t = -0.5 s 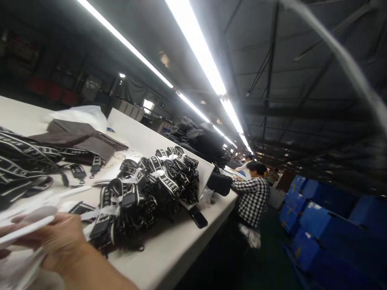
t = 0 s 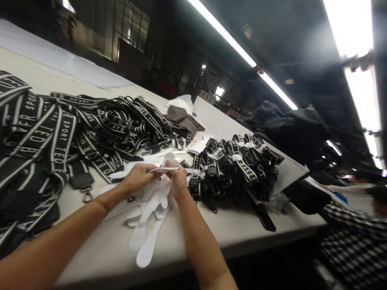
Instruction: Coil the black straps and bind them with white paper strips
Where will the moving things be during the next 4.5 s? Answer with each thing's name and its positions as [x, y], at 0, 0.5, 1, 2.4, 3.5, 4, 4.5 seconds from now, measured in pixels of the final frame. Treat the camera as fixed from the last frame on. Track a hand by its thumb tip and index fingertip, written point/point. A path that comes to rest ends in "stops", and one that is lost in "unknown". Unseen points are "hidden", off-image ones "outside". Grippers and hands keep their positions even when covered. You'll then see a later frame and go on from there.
white paper strip: [163, 170] [141, 158] hidden hidden hidden hidden hidden
white paper strip: hidden hidden hidden [149, 171] [160, 175] [155, 165] [150, 156]
left hand: [166, 172]/[159, 178] [150, 159]/[146, 162] [158, 165]/[153, 156] [159, 165]/[158, 166] [162, 167]/[157, 167] unknown
right hand: [165, 161]/[166, 163] [178, 160]/[179, 165] [176, 152]/[174, 148] [148, 174]/[158, 178] [151, 172]/[161, 176] unknown

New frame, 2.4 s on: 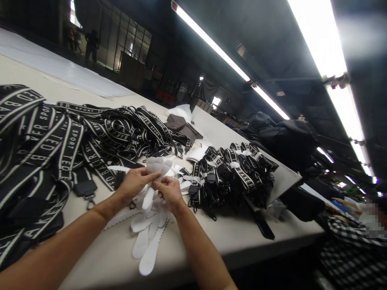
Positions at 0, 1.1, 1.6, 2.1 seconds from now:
white paper strip: [152, 179] [162, 182] [157, 173] [153, 164]

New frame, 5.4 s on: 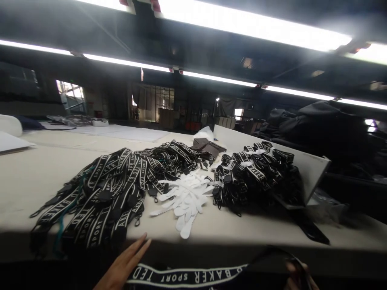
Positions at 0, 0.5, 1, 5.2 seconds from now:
black strap with white lettering: hidden outside [178, 269] [166, 269]

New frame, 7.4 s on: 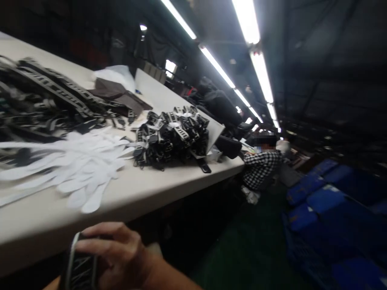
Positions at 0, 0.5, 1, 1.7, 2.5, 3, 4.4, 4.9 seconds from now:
black strap with white lettering: [80, 266] [89, 268] [94, 269] [91, 238] [81, 250] [101, 230] [35, 220] [51, 221]
white paper strip: hidden hidden hidden hidden hidden hidden [106, 202] [137, 186]

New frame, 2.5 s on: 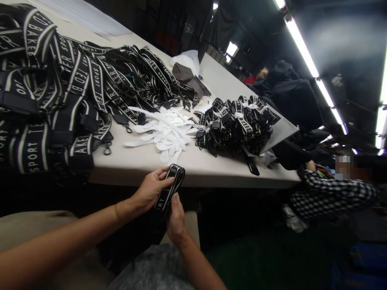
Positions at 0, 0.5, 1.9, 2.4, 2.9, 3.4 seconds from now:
black strap with white lettering: [168, 192] [182, 185] [155, 161] [161, 166] [115, 126] [126, 134]
white paper strip: hidden hidden [185, 167] [211, 163] [173, 123] hidden
left hand: [177, 179]/[174, 169] [182, 188]/[183, 178] [162, 154]/[164, 160] [168, 160]/[171, 167] [120, 115]/[124, 118] [131, 123]/[137, 125]
right hand: [177, 193]/[166, 183] [173, 197]/[173, 181] [190, 174]/[189, 171] [212, 165]/[211, 163] [168, 123]/[164, 116] [165, 122]/[166, 123]

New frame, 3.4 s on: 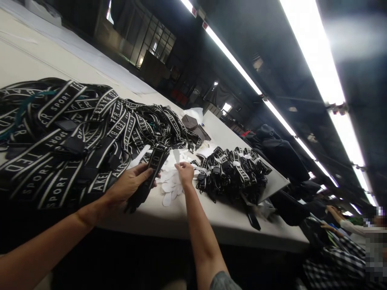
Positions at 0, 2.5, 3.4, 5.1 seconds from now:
black strap with white lettering: [148, 177] [167, 206] [154, 208] hidden
white paper strip: [177, 160] [169, 197] [157, 192] hidden
left hand: [157, 169]/[157, 169] [175, 202]/[163, 204] [159, 192]/[157, 197] unknown
right hand: [175, 165]/[176, 165] [169, 201]/[168, 199] [160, 194]/[159, 196] unknown

